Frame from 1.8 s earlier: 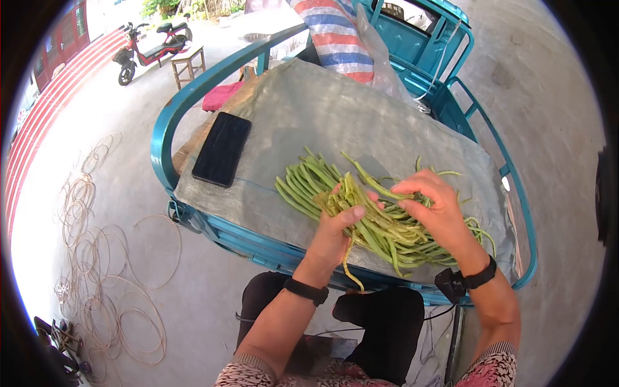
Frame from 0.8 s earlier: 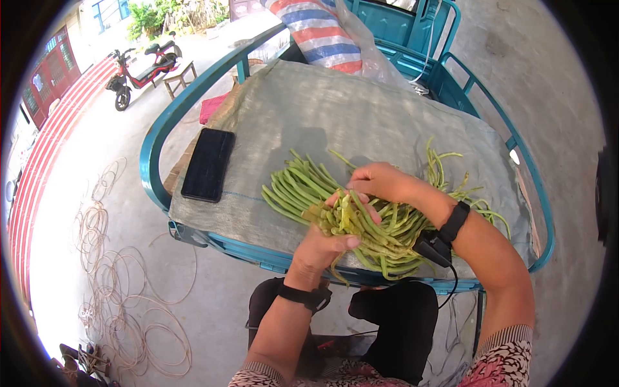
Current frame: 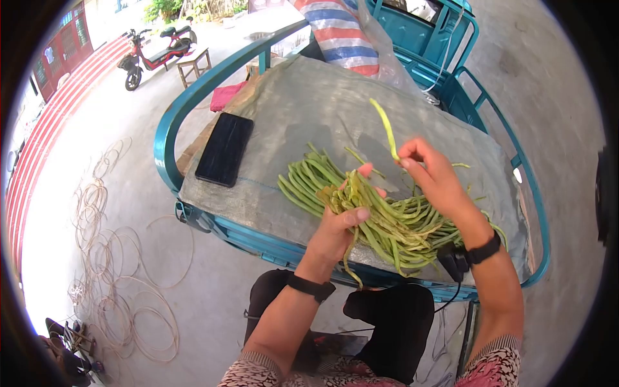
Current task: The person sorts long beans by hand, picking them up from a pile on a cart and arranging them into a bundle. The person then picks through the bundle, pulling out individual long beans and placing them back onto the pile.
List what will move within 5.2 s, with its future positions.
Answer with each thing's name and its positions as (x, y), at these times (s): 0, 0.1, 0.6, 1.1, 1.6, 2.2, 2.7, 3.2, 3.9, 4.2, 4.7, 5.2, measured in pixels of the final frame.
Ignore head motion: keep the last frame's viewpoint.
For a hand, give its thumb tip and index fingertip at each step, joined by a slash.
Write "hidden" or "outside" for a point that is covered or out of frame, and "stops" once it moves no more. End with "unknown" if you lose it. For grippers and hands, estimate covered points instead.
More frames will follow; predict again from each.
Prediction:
bundle of pale yellow-green long beans: (387, 221) (386, 219) (389, 219) (387, 221) (391, 226) (385, 234) (383, 228) (387, 228) (383, 219) stops
single pale long bean: (392, 143) (391, 178) (394, 205) hidden hidden hidden hidden hidden hidden hidden hidden hidden
single thin long bean: hidden hidden hidden hidden hidden hidden (358, 157) (383, 154) (389, 204) hidden hidden hidden
single green long bean: hidden hidden hidden hidden hidden hidden hidden hidden hidden hidden (362, 167) (374, 149)
left hand: (371, 213)/(367, 170) (367, 210)/(365, 172) (367, 211)/(369, 178) (363, 208)/(363, 179) (366, 219)/(367, 183) (375, 241)/(375, 196) (372, 231)/(371, 188) (372, 229)/(370, 185) (360, 208)/(363, 178) (359, 207)/(365, 183) (361, 214)/(360, 180) (358, 210)/(359, 179)
right hand: (408, 170)/(407, 166) (417, 186)/(417, 181) (426, 215)/(418, 207) (417, 220)/(410, 210) (449, 191)/(436, 173) (347, 176)/(344, 176) (360, 156)/(359, 152) (382, 143)/(385, 132) (413, 215)/(401, 196) (409, 224)/(398, 207) (357, 176)/(355, 168) (371, 146)/(372, 138)

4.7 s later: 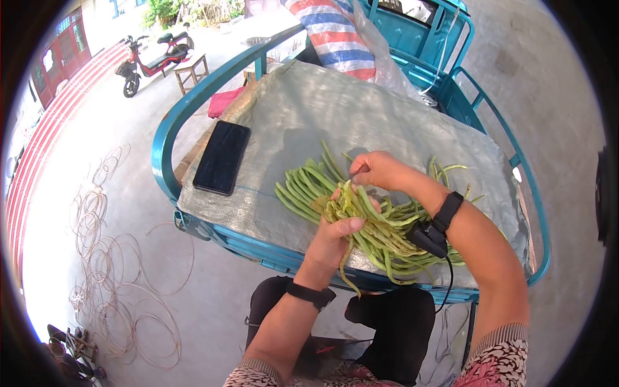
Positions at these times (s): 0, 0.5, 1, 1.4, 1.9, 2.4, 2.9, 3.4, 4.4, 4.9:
bundle of pale yellow-green long beans: (383, 230) (380, 227) (391, 226) (384, 225) (381, 225) (385, 221) (386, 218) (416, 226) (429, 215) (458, 194)
single green long bean: (360, 172) (372, 154) (482, 72) (387, 218) (382, 216) hidden hidden hidden hidden hidden
left hand: (359, 222)/(357, 187) (356, 218)/(357, 186) (350, 209)/(359, 191) (350, 207)/(362, 191) (349, 205)/(361, 187) (355, 203)/(366, 185) (357, 198)/(367, 183) (387, 206)/(373, 176) (396, 164)/(392, 163) (423, 140)/(419, 139)
right hand: (355, 182)/(353, 173) (369, 152)/(369, 143) (499, 49)/(495, 24) (418, 227)/(408, 216) (387, 224)/(391, 214) (388, 210)/(393, 201) (373, 253)/(392, 201) (384, 253)/(408, 208) (420, 257)/(384, 259) (506, 201)/(502, 186)

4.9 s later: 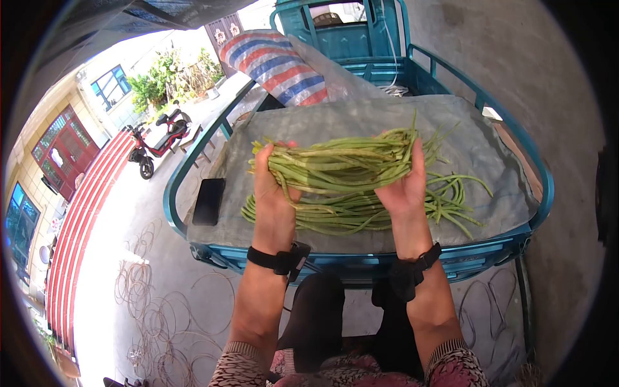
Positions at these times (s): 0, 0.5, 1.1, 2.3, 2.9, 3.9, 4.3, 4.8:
bundle of pale yellow-green long beans: (340, 164) (348, 175) (344, 176) (360, 176) (350, 174) (345, 170) stops
left hand: (270, 144)/(275, 144) (284, 157)/(292, 161) (276, 157)/(284, 167) (311, 180)/(308, 164) (312, 180)/(308, 165) (316, 231)/(318, 221) (304, 230)/(315, 228) (258, 215)/(265, 212)
right hand: (417, 143)/(395, 133) (412, 156)/(403, 155) (414, 150)/(428, 133) (328, 188)/(322, 162) (371, 174)/(371, 172) (353, 243)/(353, 239) (346, 231)/(342, 227) (369, 243)/(370, 232)

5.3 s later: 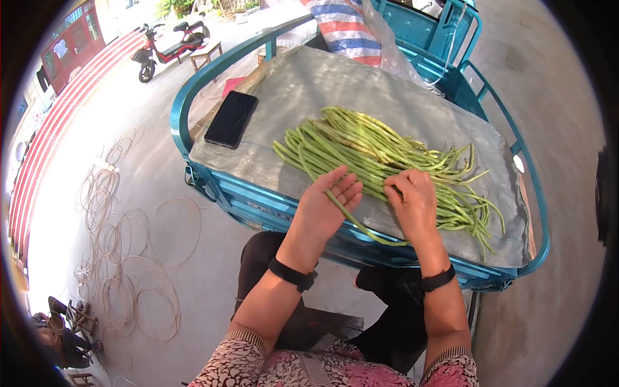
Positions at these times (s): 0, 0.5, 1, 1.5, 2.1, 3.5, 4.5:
small bunch of green long beans: (340, 206) (334, 207) (331, 208) (333, 191) (337, 201) (347, 213) (337, 201)
left hand: (330, 170)/(344, 168) (326, 175)/(340, 170) (324, 176)/(336, 170) (311, 162)/(333, 152) (311, 165)/(340, 149) (326, 169)/(341, 172) (298, 158)/(320, 143)
right hand: (389, 191)/(390, 179) (369, 189)/(370, 174) (368, 187)/(365, 177) (372, 200)/(371, 189) (374, 227)/(374, 211) (394, 199)/(390, 182) (379, 224)/(378, 214)

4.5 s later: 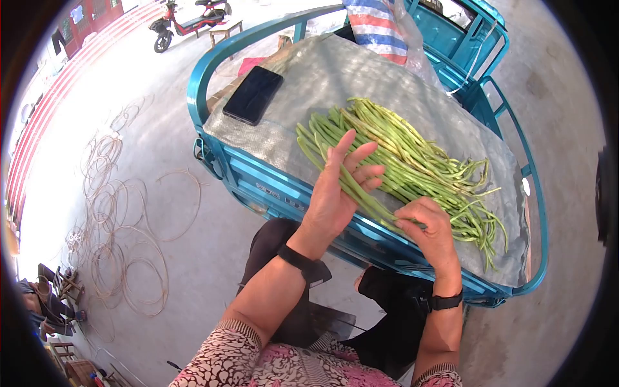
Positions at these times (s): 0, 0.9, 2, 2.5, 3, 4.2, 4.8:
small bunch of green long beans: (362, 196) (365, 204) (388, 191) (404, 223) (367, 230) (375, 204) (382, 216)
left hand: (330, 145)/(351, 133) (320, 149)/(335, 132) (340, 137)/(360, 140) (355, 150)/(376, 155) (344, 161)/(358, 159) (354, 148)/(373, 139) (334, 150)/(368, 154)
right hand: (399, 225)/(400, 216) (499, 197)/(508, 189) (417, 225)/(419, 190) (491, 294)/(492, 285) (448, 295)/(453, 287) (424, 252)/(428, 245) (401, 268)/(404, 261)

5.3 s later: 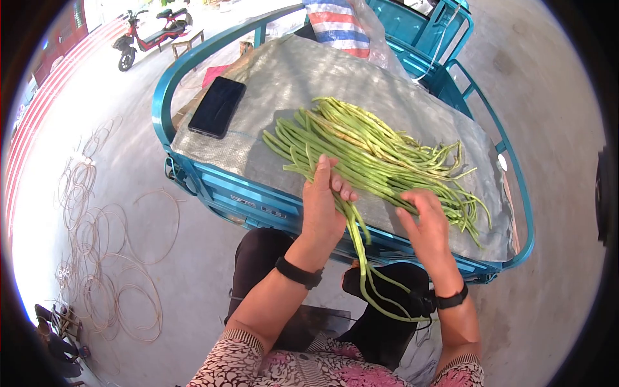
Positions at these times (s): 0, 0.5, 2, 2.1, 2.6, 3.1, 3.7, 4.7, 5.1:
left hand: (322, 156)/(336, 161) (317, 158)/(335, 159) (298, 149)/(315, 162) (301, 152)/(316, 161) (308, 161)/(320, 169) (309, 160)/(325, 158) (310, 151)/(326, 139) (322, 159)/(333, 166) (318, 159)/(322, 166)
right hand: (403, 210)/(406, 199) (414, 207)/(418, 196) (504, 174)/(509, 160) (506, 176)/(510, 159) (384, 208)/(386, 198) (399, 221)/(398, 209) (407, 232)/(408, 222) (493, 197)/(497, 184) (441, 206)/(438, 192)

